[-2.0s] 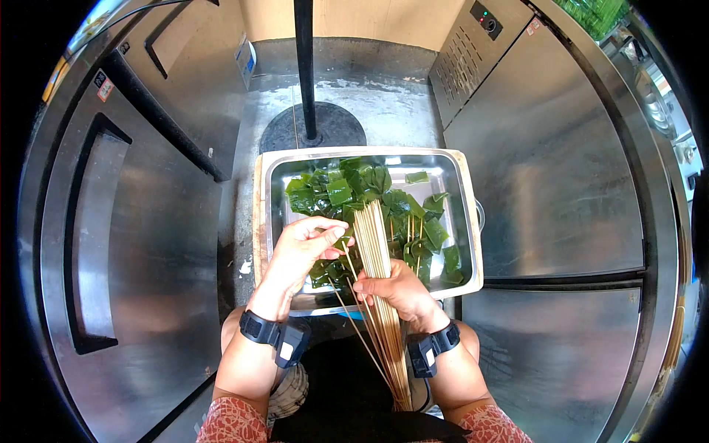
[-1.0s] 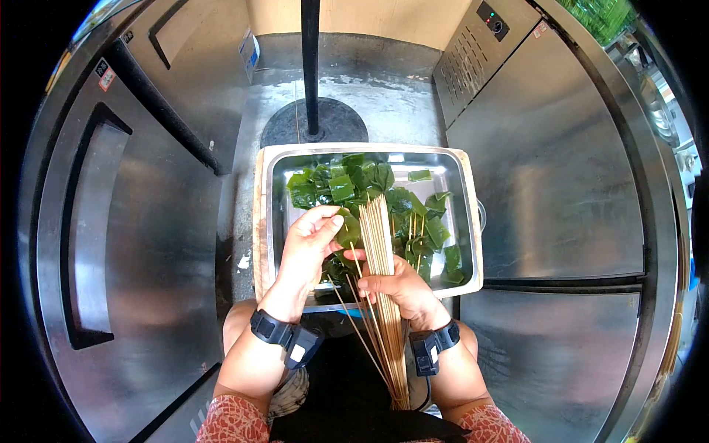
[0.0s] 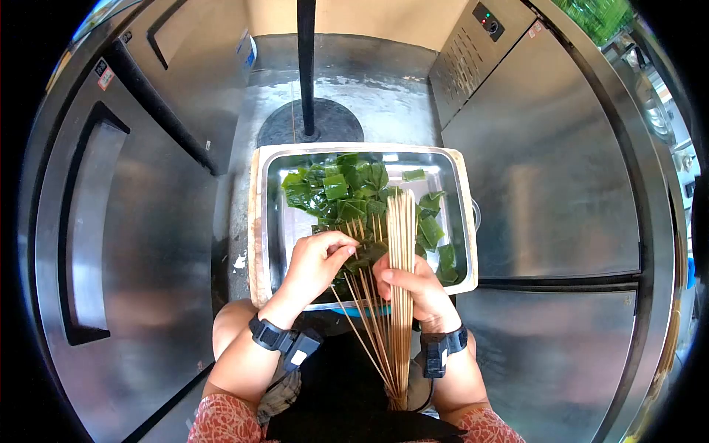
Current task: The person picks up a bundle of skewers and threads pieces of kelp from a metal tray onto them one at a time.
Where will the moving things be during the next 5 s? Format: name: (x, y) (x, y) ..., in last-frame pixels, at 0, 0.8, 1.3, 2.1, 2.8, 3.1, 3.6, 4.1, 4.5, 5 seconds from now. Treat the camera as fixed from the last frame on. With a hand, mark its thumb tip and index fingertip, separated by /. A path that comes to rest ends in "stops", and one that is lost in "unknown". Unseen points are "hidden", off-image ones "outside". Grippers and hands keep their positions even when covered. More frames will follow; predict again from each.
bundle of bamboo skewers: (399, 297) (399, 301) (397, 302) (377, 296) stops
green kelp piece: hidden hidden (327, 215) (323, 204) (336, 223) (344, 230) (336, 222) (339, 225) (340, 230) (352, 242)
left hand: (352, 250)/(355, 245) (326, 221)/(318, 210) (330, 214)/(321, 210) (314, 198)/(316, 195) (336, 228)/(339, 219) (339, 227)/(341, 222) (330, 213)/(328, 205) (332, 215)/(335, 206) (334, 222)/(342, 216) (340, 237)/(349, 225)
right hand: (383, 273)/(383, 269) (385, 275)/(380, 275) (379, 275)/(375, 275) (352, 277)/(353, 269) stops

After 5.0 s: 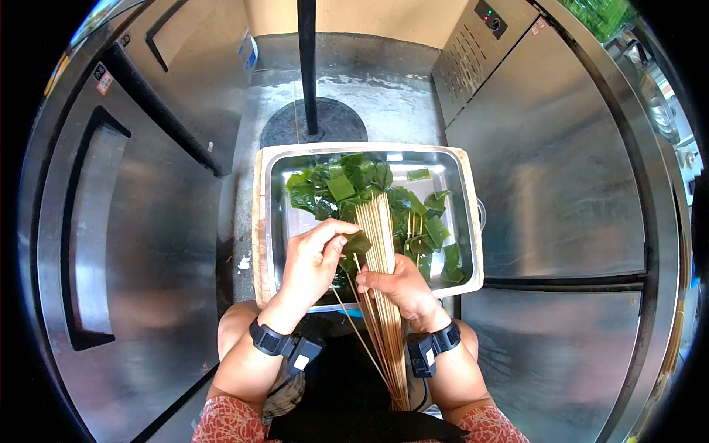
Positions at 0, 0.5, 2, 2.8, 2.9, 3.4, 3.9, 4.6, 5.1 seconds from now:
green kelp piece: hidden hidden (331, 206) (333, 210) (335, 212) (338, 219) (340, 225) (366, 259) (360, 253)
left hand: (344, 239)/(353, 227) (351, 247)/(350, 241) (324, 206)/(322, 198) (326, 208)/(319, 181) (328, 208)/(324, 184) (328, 213)/(334, 209) (328, 217)/(332, 206) (360, 253)/(360, 247) (338, 223)/(341, 222)
right hand: (360, 278)/(361, 271) (371, 273)/(372, 265) (358, 280)/(358, 273) (355, 281)/(356, 277) (355, 284)/(356, 277) (353, 283)/(354, 277) (356, 283)/(356, 274) (365, 274)/(364, 266) (382, 276)/(368, 274)

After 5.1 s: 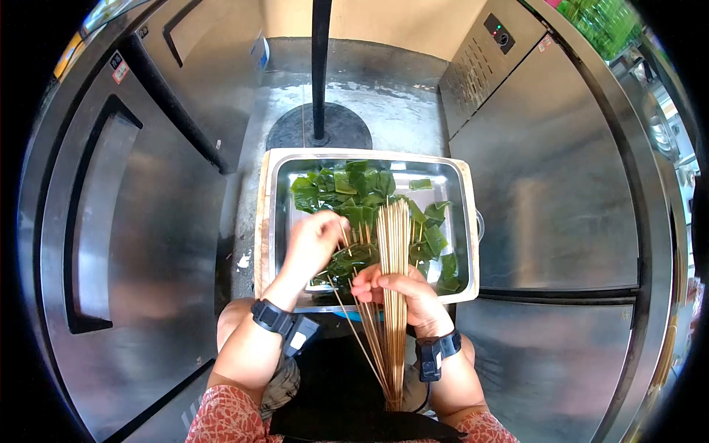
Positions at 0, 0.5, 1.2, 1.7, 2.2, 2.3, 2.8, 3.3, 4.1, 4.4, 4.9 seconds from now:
bundle of bamboo skewers: (393, 302) (397, 305) (393, 305) (393, 306) (387, 304) (382, 302) (381, 300) stops
green kelp piece: hidden hidden hidden hidden (331, 198) (334, 205) (334, 207) (348, 226) (344, 222) (343, 230) (344, 229)
left hand: (340, 227)/(344, 226) (348, 225)/(344, 210) (347, 229)/(340, 223) (351, 230)/(342, 226) (324, 204)/(320, 192) (324, 208)/(322, 198) (329, 213)/(329, 199) (335, 226)/(343, 218) (336, 215)/(342, 205) (334, 221)/(343, 217) (336, 227)/(340, 216)
right hand: (381, 279)/(367, 277) (384, 283)/(373, 281) (377, 283)/(374, 277) (376, 281)/(375, 276) (366, 277)/(365, 273) (361, 278)/(361, 273) unknown

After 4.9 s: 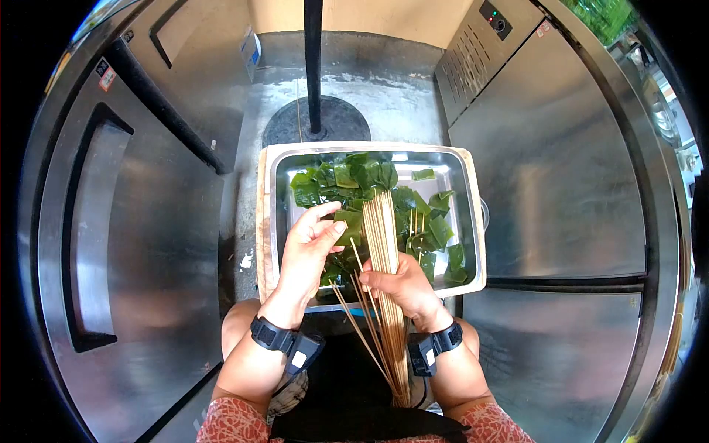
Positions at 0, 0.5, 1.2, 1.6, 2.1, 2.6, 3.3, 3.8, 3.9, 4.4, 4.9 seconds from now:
bundle of bamboo skewers: (388, 295) (395, 295) (407, 302) (416, 302) (408, 302) (396, 299) (392, 296) stops
green kelp piece: (349, 226) (370, 250) (371, 257) hidden hidden hidden hidden hidden hidden hidden hidden
green kelp piece: hidden hidden hidden hidden (333, 199) (328, 197) (328, 196) (329, 218) (333, 217) (330, 197) (345, 202)
left hand: (341, 224)/(344, 212) (358, 247)/(368, 239) (368, 245)/(369, 243) (334, 214)/(321, 201) (331, 207)/(319, 209) (324, 199)/(319, 203) (322, 194)/(321, 189) (325, 196)/(327, 204) (324, 197)/(327, 204) (326, 199)/(327, 187) (341, 211)/(344, 200)
right hand: (362, 277)/(364, 270) (371, 273)/(373, 266) (401, 289)/(390, 287) (404, 279)/(394, 278) (390, 279)/(389, 271) (375, 274)/(375, 269) (368, 273)/(370, 266) (368, 272)/(371, 266) unknown

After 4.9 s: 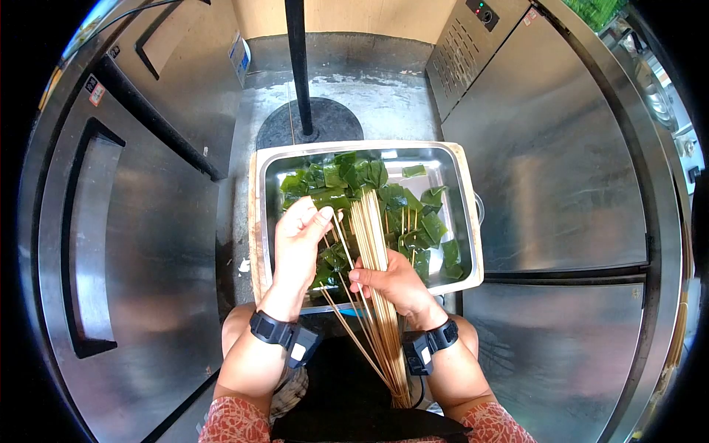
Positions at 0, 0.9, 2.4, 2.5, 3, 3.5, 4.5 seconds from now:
bundle of bamboo skewers: (380, 295) (378, 294) (390, 293) (391, 293) (386, 296) (388, 299) (395, 301)
green kelp piece: (330, 203) (338, 217) (366, 246) (366, 247) (355, 252) (353, 240) (362, 248)
left hand: (327, 211)/(330, 200) (328, 212)/(332, 207) (358, 246)/(362, 243) (358, 246)/(354, 225) (346, 242)/(339, 226) (361, 254)/(362, 244) (355, 229)/(353, 234)
right hand: (352, 273)/(356, 265) (349, 277)/(353, 269) (366, 265)/(369, 258) (369, 265)/(372, 257) (364, 277)/(367, 263) (366, 272)/(368, 258) (370, 276)/(376, 261)

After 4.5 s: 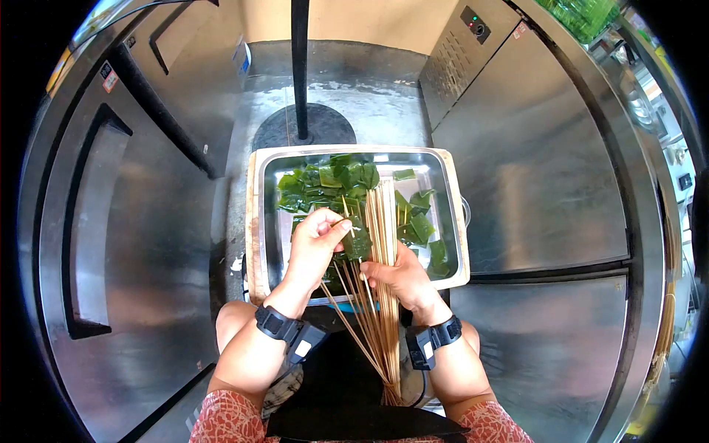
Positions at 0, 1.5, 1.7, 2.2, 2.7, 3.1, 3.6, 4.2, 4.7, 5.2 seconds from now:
bundle of bamboo skewers: (385, 290) (382, 288) (375, 285) stops
green kelp piece: hidden (317, 198) (313, 191) (320, 199) (331, 213) (323, 205) (332, 209) (337, 225) (337, 225) (333, 217)
left hand: (349, 222)/(347, 227) (314, 196)/(315, 189) (307, 186)/(311, 180) (324, 197)/(322, 185) (332, 213)/(335, 205) (320, 199)/(315, 182) (330, 209)/(333, 200) (333, 217)/(335, 215) (333, 219)/(338, 217) (327, 212)/(334, 201)
right hand: (363, 267)/(368, 253) (363, 271)/(362, 262) (354, 269)/(354, 261) (348, 270)/(348, 264) (350, 265)/(351, 262) (345, 272)/(345, 266) stops

